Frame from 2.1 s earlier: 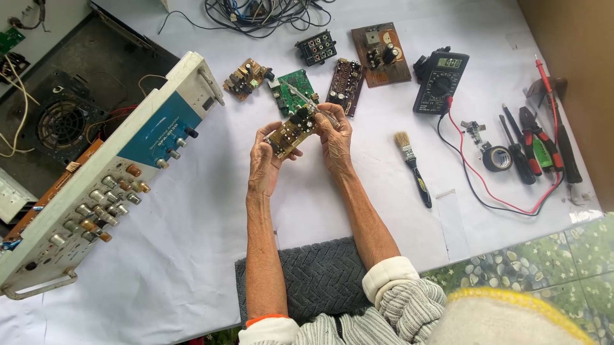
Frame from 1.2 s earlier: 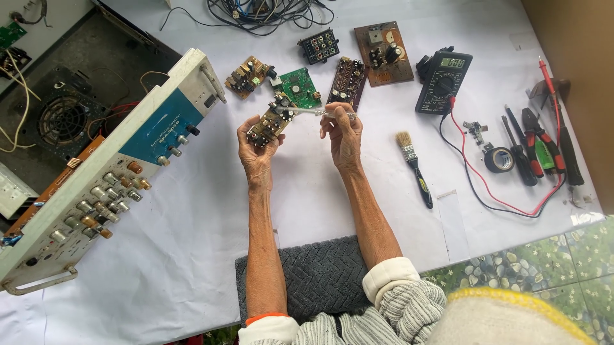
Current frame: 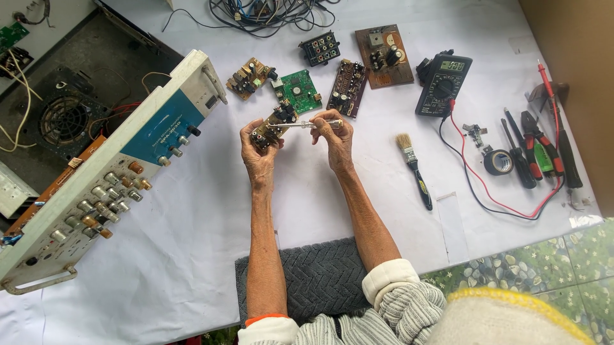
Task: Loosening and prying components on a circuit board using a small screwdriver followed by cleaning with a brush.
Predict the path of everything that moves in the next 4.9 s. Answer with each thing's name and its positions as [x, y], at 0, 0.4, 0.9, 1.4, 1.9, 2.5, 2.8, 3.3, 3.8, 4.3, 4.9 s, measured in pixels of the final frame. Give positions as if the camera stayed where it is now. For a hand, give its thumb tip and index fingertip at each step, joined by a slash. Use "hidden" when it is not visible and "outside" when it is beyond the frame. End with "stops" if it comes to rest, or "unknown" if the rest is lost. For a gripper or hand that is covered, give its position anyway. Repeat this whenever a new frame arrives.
yellow-brown rectangular circuit board: [273, 127] [272, 127] [272, 127] [272, 128] [274, 125] [288, 124] [301, 128] [305, 140] [261, 124] stops
small clear-handled screwdriver: [306, 125] [305, 124] [305, 124] [306, 123] [306, 122] [321, 103] [321, 104] [319, 108] [313, 123] [304, 127] [304, 127]
left hand: [276, 140]/[260, 121] [276, 141]/[259, 121] [276, 140]/[258, 121] [277, 140]/[259, 120] [272, 132]/[260, 119] [267, 135]/[268, 123] [277, 135]/[285, 125] [297, 148]/[301, 134] [266, 139]/[257, 122] [265, 136]/[252, 119] [265, 134]/[251, 118]
right hand: [316, 118]/[313, 120] [315, 117]/[312, 118] [320, 115]/[315, 117] [319, 114]/[314, 117] [320, 114]/[314, 117] [331, 110]/[331, 103] [324, 112]/[329, 106] [319, 114]/[325, 109] [327, 113]/[320, 115] [314, 119]/[309, 122] [312, 118]/[307, 121]

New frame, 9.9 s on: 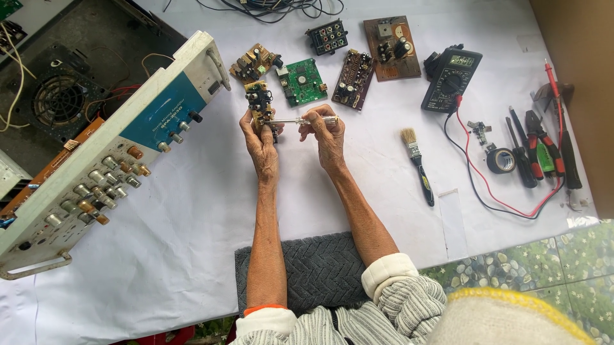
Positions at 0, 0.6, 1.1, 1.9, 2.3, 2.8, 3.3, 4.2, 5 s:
small clear-handled screwdriver: [300, 121] [303, 119] [301, 120] [299, 121] [304, 125] [304, 123] [313, 118] stops
right hand: [311, 112]/[305, 117] [314, 109]/[307, 115] [310, 111]/[304, 117] [307, 113]/[301, 119] [309, 113]/[303, 124] [311, 112]/[304, 120] [329, 104]/[316, 116] [327, 104]/[315, 117] [321, 106]/[311, 120]

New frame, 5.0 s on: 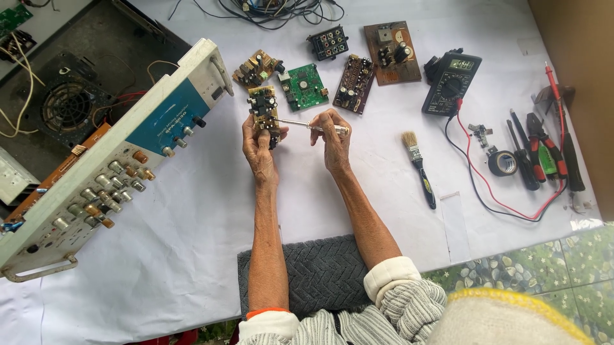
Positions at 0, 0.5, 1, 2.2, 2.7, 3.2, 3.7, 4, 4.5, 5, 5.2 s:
right hand: [322, 112]/[312, 124] [309, 119]/[302, 128] [327, 111]/[313, 125] [318, 114]/[307, 127] [317, 115]/[306, 128] [307, 119]/[300, 130] [309, 118]/[301, 130] [313, 117]/[304, 129] [322, 113]/[311, 126] [312, 117]/[305, 129] [309, 118]/[304, 130]

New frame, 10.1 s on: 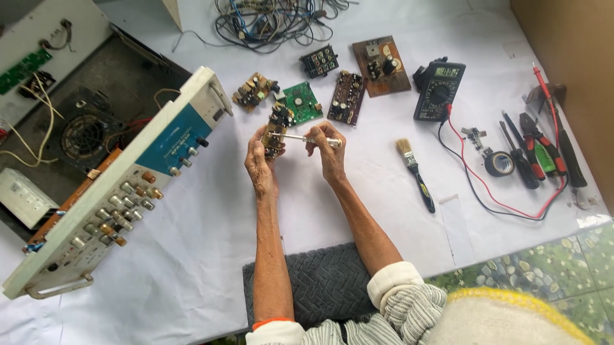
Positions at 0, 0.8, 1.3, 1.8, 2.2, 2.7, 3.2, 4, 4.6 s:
yellow-brown rectangular circuit board: [276, 131] [278, 130] [275, 127] [276, 132] [273, 127] [272, 127] [274, 128] [273, 132] [288, 138]
small clear-handled screwdriver: [305, 138] [304, 140] [305, 138] [305, 139] [314, 133] [310, 137] [305, 139] [326, 120] [317, 121]
left hand: [256, 141]/[261, 127] [257, 141]/[261, 127] [277, 141]/[263, 125] [285, 144]/[263, 125] [274, 145]/[256, 125] [270, 147]/[253, 128] [273, 146]/[256, 129] [262, 144]/[255, 131] [270, 146]/[272, 128]
right hand: [313, 126]/[308, 135] [309, 128]/[305, 137] [311, 126]/[305, 136] [310, 127]/[305, 135] [325, 120]/[317, 130] [317, 124]/[311, 134] [308, 129]/[304, 136] [339, 116]/[327, 119] [313, 124]/[318, 120]

